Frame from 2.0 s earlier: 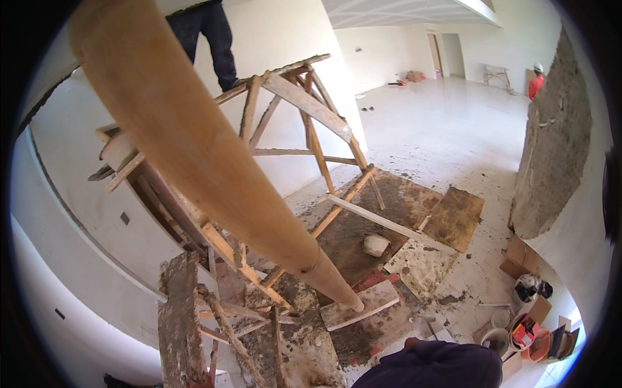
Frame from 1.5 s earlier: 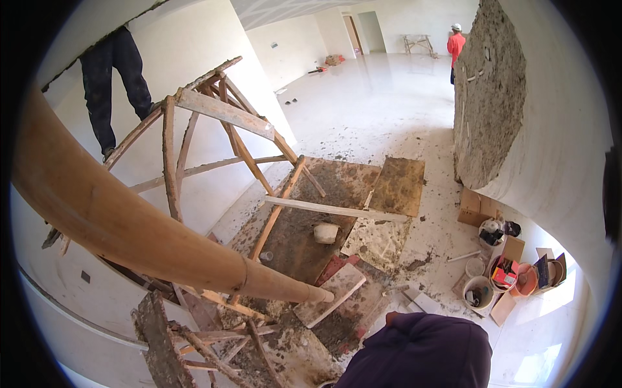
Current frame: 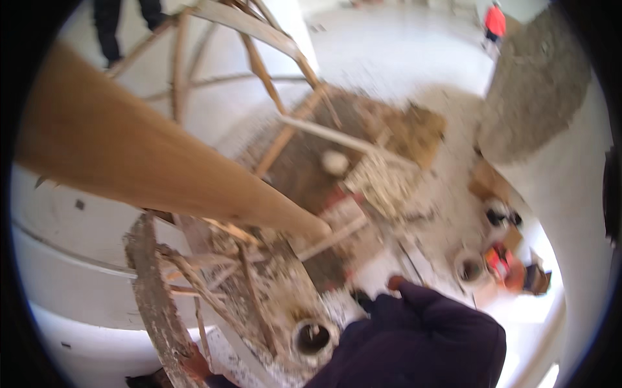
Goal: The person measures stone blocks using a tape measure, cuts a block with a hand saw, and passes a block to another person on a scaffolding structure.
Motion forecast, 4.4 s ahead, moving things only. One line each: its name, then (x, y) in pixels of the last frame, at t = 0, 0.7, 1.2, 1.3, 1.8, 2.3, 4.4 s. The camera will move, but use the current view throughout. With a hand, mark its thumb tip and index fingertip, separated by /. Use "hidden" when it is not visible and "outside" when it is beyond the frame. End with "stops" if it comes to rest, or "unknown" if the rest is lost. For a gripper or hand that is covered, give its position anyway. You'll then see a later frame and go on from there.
hand saw with yellow handle: (412, 266) (412, 266) (412, 266) (412, 266) (401, 278) (407, 273) (409, 284)
left hand: (186, 345)/(169, 353) (170, 348)/(154, 354) (379, 308)/(375, 303) (389, 296)/(384, 295) (392, 269)/(388, 266) (396, 260)/(391, 258) (395, 259)/(390, 256)
right hand: (376, 289)/(382, 286) (441, 364)/(444, 363) (421, 313)/(427, 303) (416, 307)/(423, 295) (404, 302)/(407, 294) (409, 291)/(411, 286) (412, 302)/(414, 297)

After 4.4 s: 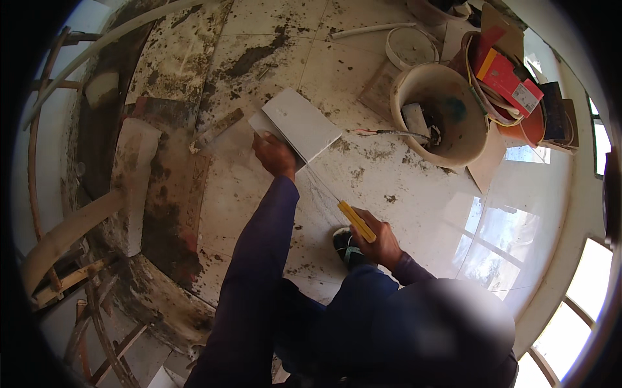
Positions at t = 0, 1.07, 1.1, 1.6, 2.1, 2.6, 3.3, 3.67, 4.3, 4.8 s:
hand saw with yellow handle: (321, 182) (334, 196) (339, 205) (320, 180) (310, 162) (327, 190) (317, 172) (305, 155) (321, 177) (305, 167)
right hand: (351, 229)/(352, 209) (359, 234)/(360, 216) (365, 240)/(365, 222) (352, 222)/(352, 206) (341, 206)/(341, 190) (355, 231)/(357, 213) (345, 212)/(347, 197) (337, 201)/(339, 187) (352, 216)/(351, 200) (338, 204)/(337, 193)

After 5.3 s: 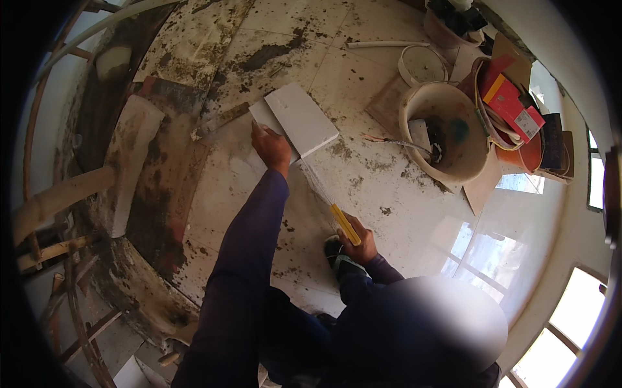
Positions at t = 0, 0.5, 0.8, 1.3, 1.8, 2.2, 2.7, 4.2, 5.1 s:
hand saw with yellow handle: (316, 182) (316, 180) (325, 190) (298, 150) (292, 150) (323, 188) (297, 153) (354, 136) (354, 136)
wide white stone block: (301, 119) (301, 119) (301, 119) (301, 119) (301, 119) (301, 119) (301, 119) (286, 111) (288, 137)
left hand: (266, 125)/(257, 121) (267, 128)/(254, 123) (272, 130)/(258, 124) (265, 129)/(253, 125) (260, 131)/(246, 125) (264, 130)/(251, 126) (259, 128)/(245, 123) (267, 131)/(253, 129) (276, 171)/(263, 165)
right hand: (337, 230)/(342, 213) (339, 227)/(342, 211) (347, 232)/(350, 214) (320, 196)/(324, 180) (314, 197)/(319, 180) (349, 234)/(352, 215) (322, 194)/(324, 178) (331, 206)/(347, 173) (311, 152)/(329, 142)

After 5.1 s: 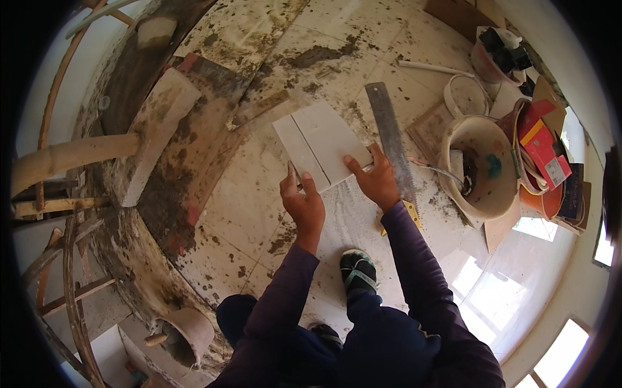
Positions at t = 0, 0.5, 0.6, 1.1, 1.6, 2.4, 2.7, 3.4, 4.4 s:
hand saw with yellow handle: (391, 150) (391, 150) (391, 150) (391, 150) (391, 150) (392, 157) (397, 160) (355, 183) (331, 184)
wide white stone block: (330, 142) (328, 149) (328, 150) (343, 192) (358, 190) (361, 132) stops
narrow white stone block piece: hidden hidden hidden hidden (319, 188) (268, 158) (279, 163) (287, 159) (285, 162)
left hand: (307, 174)/(294, 164) (308, 173)/(309, 171) (307, 172)/(307, 170) (308, 204)/(291, 169) (290, 181)/(283, 179) (281, 172)/(258, 166) (291, 172)/(244, 154) (292, 173)/(265, 139) (281, 177)/(263, 151)
right hand: (345, 161)/(364, 153) (333, 154)/(353, 143) (334, 156)/(356, 145) (344, 225)/(372, 172) (358, 192)/(377, 183) (382, 233)/(398, 212) (384, 240)/(394, 225) (371, 271)/(382, 261) (343, 248)/(343, 224)

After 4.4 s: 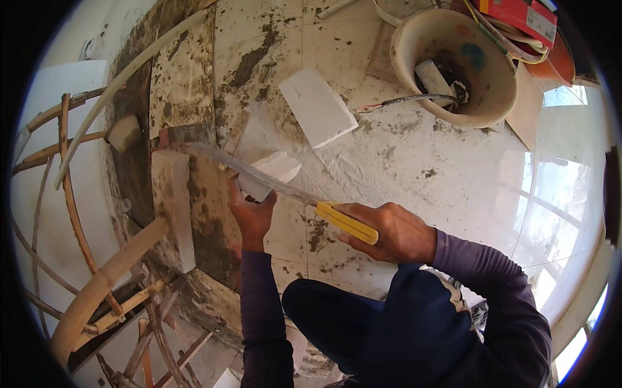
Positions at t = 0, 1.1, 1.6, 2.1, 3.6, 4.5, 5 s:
hand saw with yellow handle: (282, 189) (278, 176) (281, 186) (286, 165) (291, 168) (316, 152) (284, 164)
narrow white stone block piece: (269, 176) (276, 183) (273, 187) (279, 191) (277, 194) (229, 275) (227, 317)
left hand: (276, 187)/(249, 176) (290, 193)/(261, 183) (286, 200)/(257, 190) (292, 200)/(262, 188) (290, 207)/(259, 198) (239, 312)/(210, 285) (226, 329)/(207, 309)
right hand: (341, 232)/(337, 207) (325, 221)/(327, 195) (326, 228)/(328, 205) (323, 206)/(325, 185) (337, 216)/(338, 195) (379, 194)/(363, 179) (229, 292)/(231, 272)

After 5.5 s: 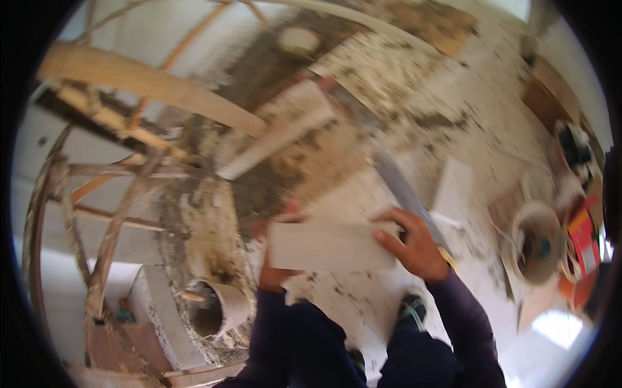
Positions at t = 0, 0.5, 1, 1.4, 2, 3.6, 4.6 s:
narrow white stone block piece: (332, 246) (351, 249) (359, 260) (300, 298) (28, 166) hidden hidden
left hand: (309, 268)/(286, 214) (328, 221)/(333, 216) (324, 269)/(335, 277) (252, 339)/(254, 333) unknown
right hand: (374, 234)/(376, 225) (370, 264)/(367, 253) (359, 253)/(363, 228) (323, 345)/(358, 238) unknown

